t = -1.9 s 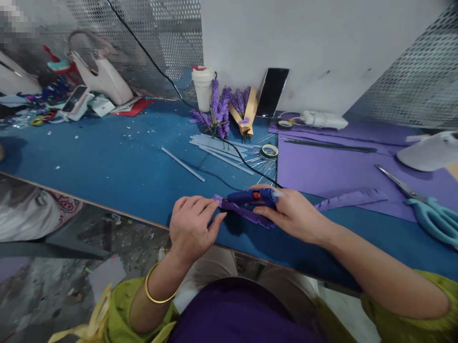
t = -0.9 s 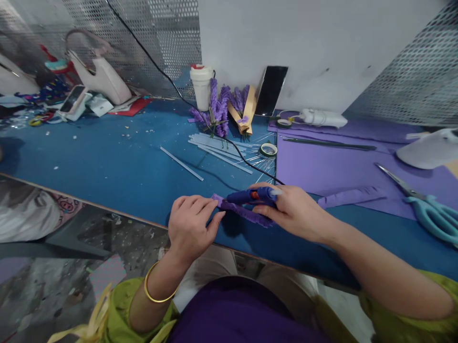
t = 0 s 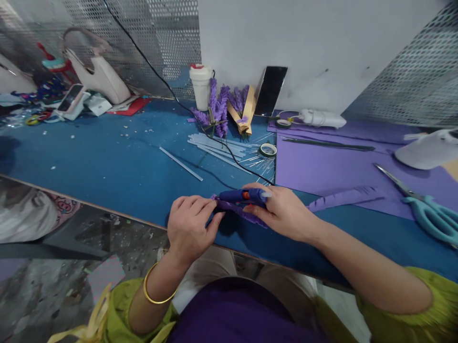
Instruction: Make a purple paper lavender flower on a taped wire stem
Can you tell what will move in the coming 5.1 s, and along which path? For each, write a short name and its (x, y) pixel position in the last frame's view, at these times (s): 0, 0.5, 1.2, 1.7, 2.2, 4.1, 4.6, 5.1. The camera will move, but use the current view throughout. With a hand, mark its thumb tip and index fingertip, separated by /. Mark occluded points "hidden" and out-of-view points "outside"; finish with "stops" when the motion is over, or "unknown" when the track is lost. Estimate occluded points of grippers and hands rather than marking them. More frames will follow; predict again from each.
blue hot glue gun: (243, 195) (253, 196) (249, 196) (250, 184) (252, 187) (259, 189) stops
fringed purple paper strip: (261, 223) (269, 224) (266, 224) (271, 224) (280, 220) hidden (292, 321) (288, 304)
dark green wire stem: hidden hidden hidden hidden hidden (448, 323) (366, 295) (337, 274)
left hand: (221, 212)/(219, 205) (221, 212)/(220, 204) (220, 213)/(220, 204) (219, 209)/(219, 205) (215, 202)/(207, 197) unknown
right hand: (245, 204)/(242, 194) (254, 205)/(257, 204) (251, 205)/(252, 200) (260, 191)/(250, 181) (271, 184)/(249, 173) outside/(446, 334) (329, 295)/(315, 290) (309, 273)/(307, 283)

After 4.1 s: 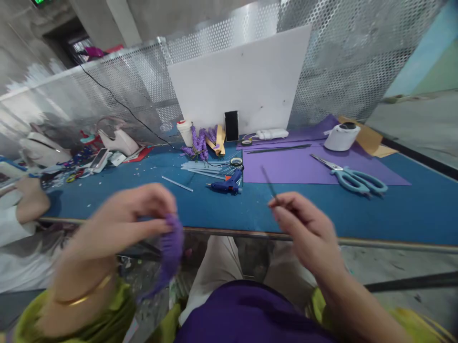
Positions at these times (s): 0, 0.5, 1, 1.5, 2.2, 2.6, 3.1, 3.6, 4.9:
fringed purple paper strip: hidden (240, 239) (242, 236) (237, 224) (230, 227) (230, 226) (230, 228) (236, 230) (242, 231)
dark green wire stem: (276, 199) (272, 214) (265, 212) (267, 208) (267, 220) (267, 222) (265, 226) (267, 229) (273, 234)
right hand: (281, 204)/(276, 203) (254, 217)/(254, 223) (251, 216)/(253, 223) (251, 205)/(248, 209) (261, 219)/(256, 224) (258, 220)/(253, 226) (251, 219)/(245, 216) (246, 213)/(244, 212) (250, 209)/(248, 214)

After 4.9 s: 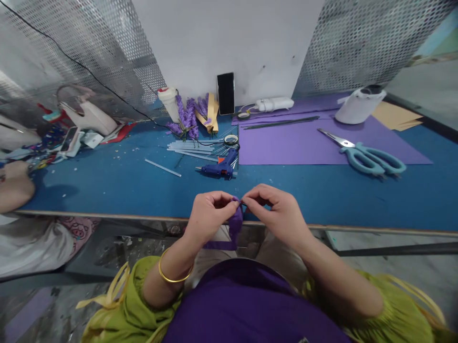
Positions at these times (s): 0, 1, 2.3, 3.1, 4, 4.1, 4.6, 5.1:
dark green wire stem: (272, 229) (275, 231) (270, 235) (275, 245) (269, 236) (269, 238) (272, 241) (272, 242)
left hand: (241, 203)/(239, 205) (240, 202)/(240, 203) (236, 199)/(238, 203) (236, 200)/(239, 204) (239, 199)/(238, 202) (238, 197)/(237, 201) (234, 195)/(235, 200) (231, 196)/(235, 200)
right hand: (245, 200)/(243, 205) (242, 202)/(246, 205) (246, 202)/(239, 203) (240, 200)/(243, 203) (244, 199)/(241, 205) (243, 199)/(239, 205) (238, 195)/(240, 200) (234, 198)/(239, 201)

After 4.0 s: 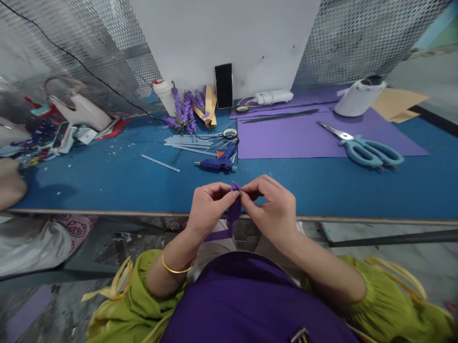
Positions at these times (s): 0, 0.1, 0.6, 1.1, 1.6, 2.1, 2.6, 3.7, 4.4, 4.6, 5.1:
fringed purple paper strip: (233, 215) (233, 215) (229, 216) (229, 217) (228, 217) (229, 218) (224, 217) (229, 201) (225, 203) (220, 215) (222, 212)
dark green wire stem: (270, 229) (270, 231) (274, 233) (273, 234) (270, 233) (270, 231) (268, 227) (265, 242) (268, 236) (264, 242) (268, 236)
left hand: (240, 192)/(239, 195) (239, 191)/(238, 195) (234, 188)/(236, 193) (232, 189)/(235, 193) (232, 188)/(234, 194) (235, 186)/(232, 195) (233, 186)/(229, 198) (231, 191)/(230, 199) (233, 189)/(228, 197) (234, 189)/(230, 196) (234, 188)/(232, 195)
right hand: (244, 192)/(242, 198) (243, 193)/(239, 199) (238, 188)/(241, 193) (234, 191)/(240, 195) (234, 190)/(237, 193) (238, 188)/(238, 192) (239, 190)/(234, 195) (230, 194)/(236, 197) (233, 194)/(232, 195) (233, 193)/(235, 195) (241, 193)/(237, 197)

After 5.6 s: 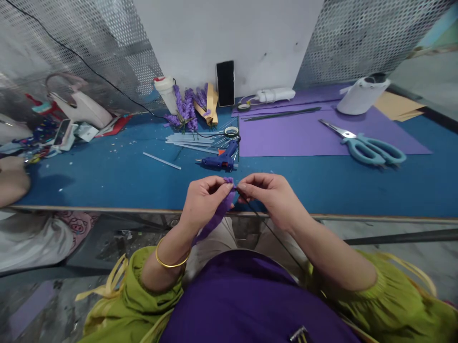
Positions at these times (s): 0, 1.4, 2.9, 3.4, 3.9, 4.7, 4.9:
blue hot glue gun: (220, 159) (220, 159) (220, 159) (223, 149) (223, 149) (212, 148) (218, 144)
fringed purple paper strip: (220, 212) (218, 220) (193, 195) (283, 130) (257, 169) (247, 173) (253, 171)
dark green wire stem: (272, 232) (283, 230) (223, 56) outside (215, 164) (209, 151) (209, 151)
left hand: (234, 184)/(232, 191) (223, 197)/(224, 199) (189, 159)/(190, 163) (213, 35)/(246, 30) (195, 176)/(197, 176) (193, 182)/(196, 181) (192, 182)/(196, 182)
right hand: (236, 185)/(238, 191) (228, 202)/(233, 205) (235, 157)/(221, 153) (272, 122)/(244, 145) unknown

